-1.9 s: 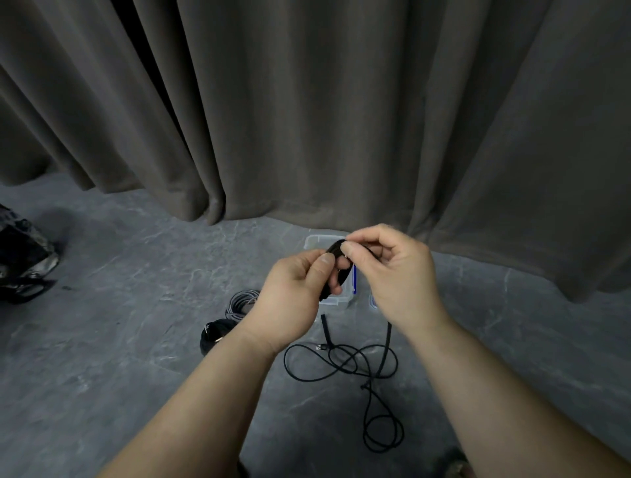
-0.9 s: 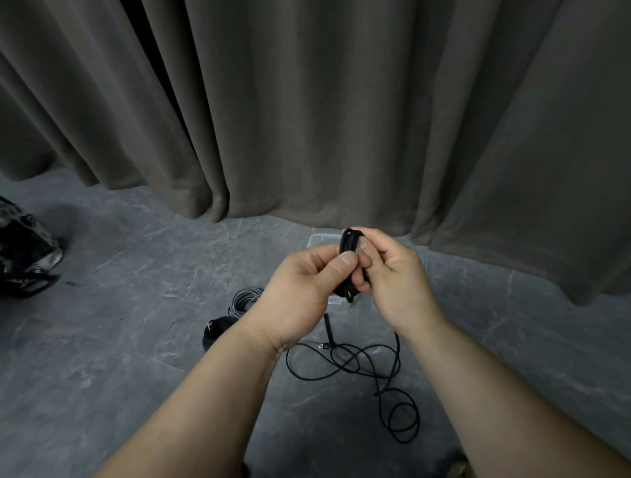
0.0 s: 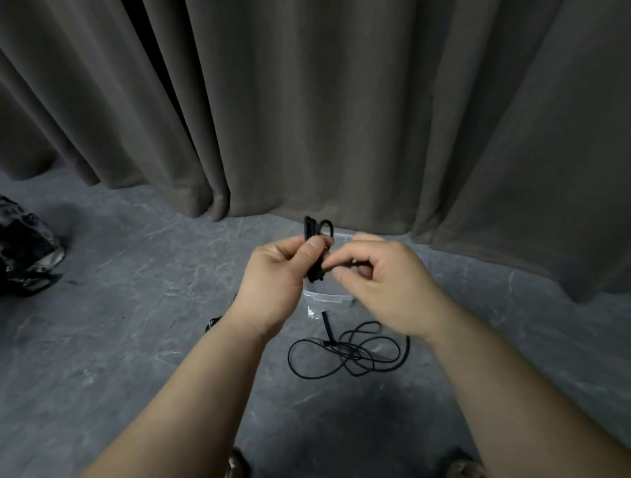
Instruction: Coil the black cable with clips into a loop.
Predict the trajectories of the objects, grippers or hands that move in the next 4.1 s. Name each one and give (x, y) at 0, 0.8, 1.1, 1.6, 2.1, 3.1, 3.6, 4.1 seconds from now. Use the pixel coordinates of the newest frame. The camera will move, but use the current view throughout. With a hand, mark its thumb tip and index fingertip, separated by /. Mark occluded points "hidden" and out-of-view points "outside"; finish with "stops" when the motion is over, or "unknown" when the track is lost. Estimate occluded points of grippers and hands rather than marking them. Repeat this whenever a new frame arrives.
black cable with clips: (317, 249) (349, 261) (350, 260) (352, 261) (282, 228) (330, 244) (347, 258) (313, 243)
left hand: (320, 237)/(337, 247) (350, 253)/(367, 263) (347, 239)/(361, 260) (350, 233)/(355, 259) (259, 204)/(272, 225) (346, 239)/(347, 252) (345, 243)/(352, 261) (292, 217)/(303, 234)
right hand: (333, 266)/(318, 265) (359, 235)/(342, 222) (355, 232)/(335, 235) (353, 230)/(333, 241) (367, 260)/(363, 259) (356, 247)/(355, 242) (360, 232)/(355, 232) (353, 261)/(332, 223)

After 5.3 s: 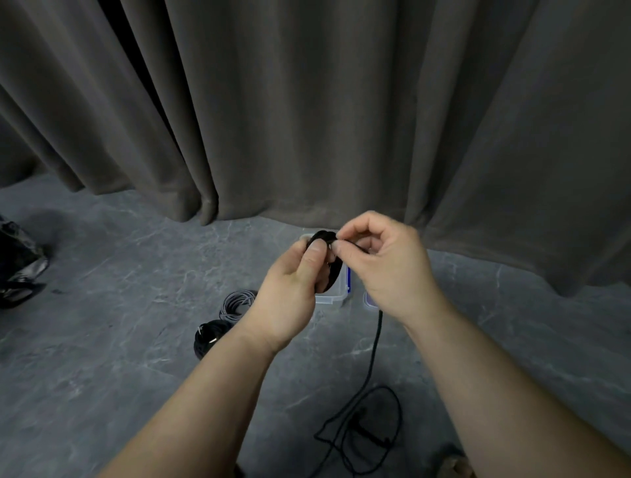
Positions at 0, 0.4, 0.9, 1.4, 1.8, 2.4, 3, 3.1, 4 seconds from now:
black cable with clips: (326, 259) (332, 260) (327, 256) (310, 246) (282, 233) (315, 248) (333, 250) (331, 252) (341, 265)
left hand: (323, 235)/(329, 261) (322, 241)/(341, 259) (319, 236)/(339, 245) (297, 224)/(307, 240) (273, 218)/(285, 230) (317, 245)/(323, 267) (330, 241)/(337, 258) (331, 241)/(336, 261) (337, 248)/(348, 264)
right hand: (333, 243)/(338, 240) (342, 232)/(341, 226) (335, 233)/(317, 217) (347, 243)/(330, 228) (332, 280)/(296, 264) (342, 292)/(334, 282) (333, 236)/(325, 209) (337, 231)/(320, 207) (359, 224)/(340, 256)

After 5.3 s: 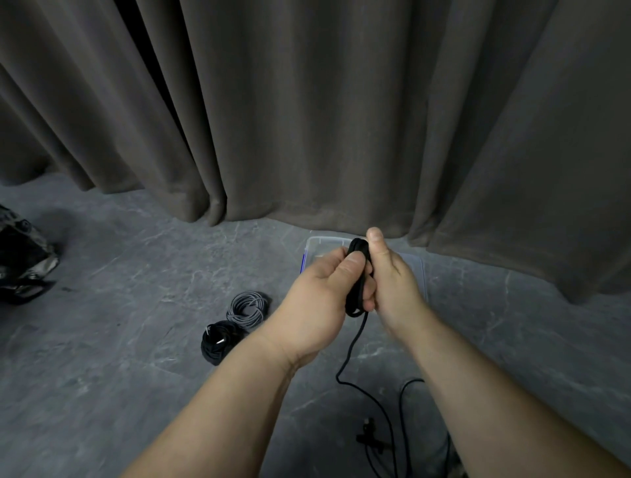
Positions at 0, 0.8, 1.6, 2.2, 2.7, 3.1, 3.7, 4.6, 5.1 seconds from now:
black cable with clips: (358, 276) (339, 259) (347, 259) (343, 258) (349, 260) (350, 263) (307, 239) (334, 253) (348, 267)
left hand: (363, 250)/(370, 277) (332, 235)/(338, 255) (348, 248)/(360, 266) (339, 242)/(348, 259) (347, 245)/(359, 261) (348, 250)/(359, 274) (295, 217)/(307, 233) (339, 245)/(349, 261) (344, 244)/(349, 268)
right hand: (371, 226)/(354, 284) (312, 311)/(335, 207) (319, 304)/(345, 212) (353, 253)/(341, 215) (359, 244)/(345, 223) (364, 242)/(345, 232) (353, 263)/(345, 243) (352, 268)/(354, 261) (353, 244)/(367, 244)

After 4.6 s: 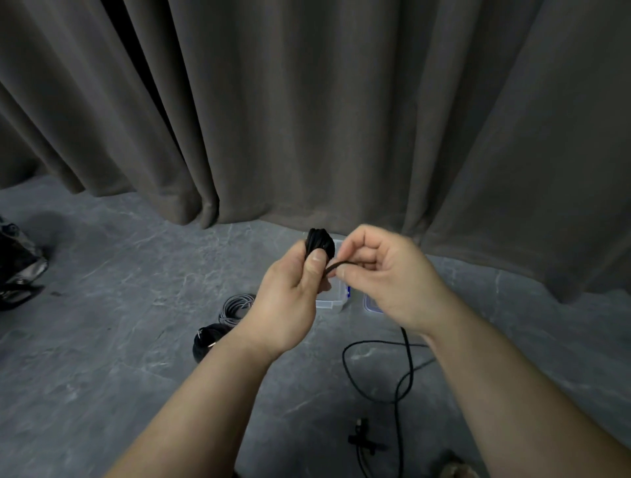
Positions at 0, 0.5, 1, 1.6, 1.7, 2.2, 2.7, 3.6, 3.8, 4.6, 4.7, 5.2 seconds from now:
black cable with clips: (319, 255) (333, 269) (279, 241) (310, 257) (318, 262) (335, 268) (336, 264) (332, 260) (330, 262) (262, 236) (272, 236) (319, 260)
left hand: (323, 248)/(335, 263) (329, 246)/(334, 270) (253, 216)/(265, 234) (303, 237)/(317, 258) (308, 240)/(323, 264) (333, 246)/(337, 276) (335, 248)/(337, 270) (324, 243)/(333, 258) (327, 245)/(337, 261) (251, 214)/(256, 229) (263, 218)/(275, 234) (315, 245)/(331, 262)
right hand: (337, 271)/(338, 263) (339, 246)/(352, 247) (355, 259)/(361, 266) (324, 272)/(315, 270) (332, 251)/(343, 245) (341, 239)/(351, 240) (353, 229)/(334, 225) (342, 244)/(336, 231) (343, 244)/(331, 231) (337, 278)/(324, 278) (327, 287)/(306, 278) (319, 272)/(337, 264)

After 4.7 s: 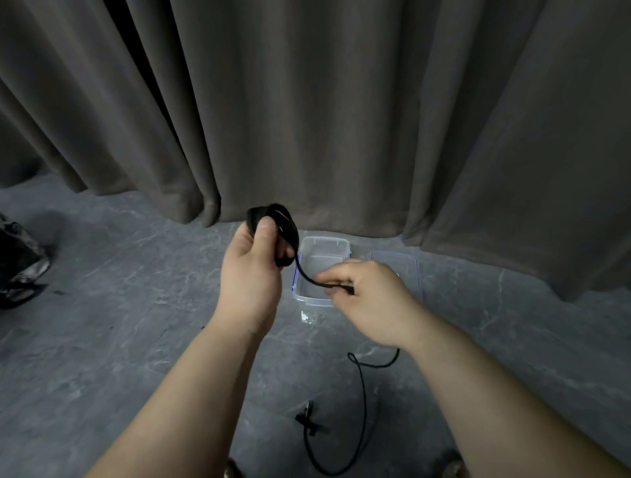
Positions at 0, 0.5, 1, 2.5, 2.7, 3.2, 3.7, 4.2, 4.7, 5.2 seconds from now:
black cable with clips: (275, 234) (323, 258) (339, 269) (343, 256) (343, 258) (328, 251) (275, 236) (328, 261) (334, 268) (306, 247)
left hand: (266, 216)/(278, 232) (319, 243)/(335, 260) (342, 255)/(340, 273) (344, 242)/(351, 251) (340, 246)/(354, 250) (328, 233)/(339, 249) (270, 219)/(284, 233) (338, 244)/(343, 259) (333, 247)/(334, 268) (300, 225)/(306, 242)
right hand: (331, 285)/(309, 276) (323, 270)/(341, 262) (348, 240)/(352, 237) (359, 232)/(344, 217) (355, 234)/(342, 221) (342, 243)/(323, 234) (323, 292)/(303, 287) (329, 252)/(346, 248) (347, 239)/(351, 237) (348, 250)/(331, 229)

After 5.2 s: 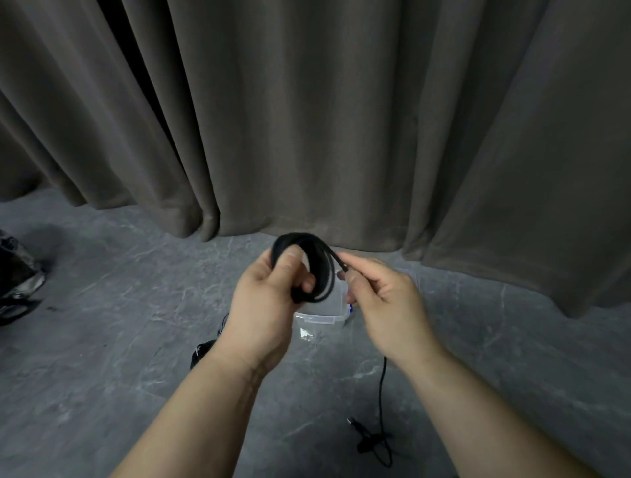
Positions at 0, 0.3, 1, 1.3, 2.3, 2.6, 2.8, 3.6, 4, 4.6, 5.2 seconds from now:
black cable with clips: (304, 267) (258, 253) (321, 286) (334, 292) (341, 286) (347, 282) (347, 281) (257, 256) (299, 269) (333, 285) (342, 289)
left hand: (298, 245)/(304, 263) (245, 233)/(252, 245) (315, 261)/(324, 281) (337, 265)/(335, 297) (360, 266)/(366, 284) (356, 274)/(367, 290) (364, 272)/(370, 280) (247, 238)/(253, 244) (298, 254)/(308, 262) (324, 260)/(337, 278) (339, 264)/(357, 278)
right hand: (347, 270)/(330, 249) (338, 292)/(325, 288) (324, 284)/(338, 276) (334, 269)/(346, 265) (365, 247)/(352, 279) (373, 245)/(356, 278) (370, 244)/(349, 274) (352, 285)/(348, 284) (324, 297)/(302, 295) (347, 258)/(345, 253) (356, 247)/(352, 267)

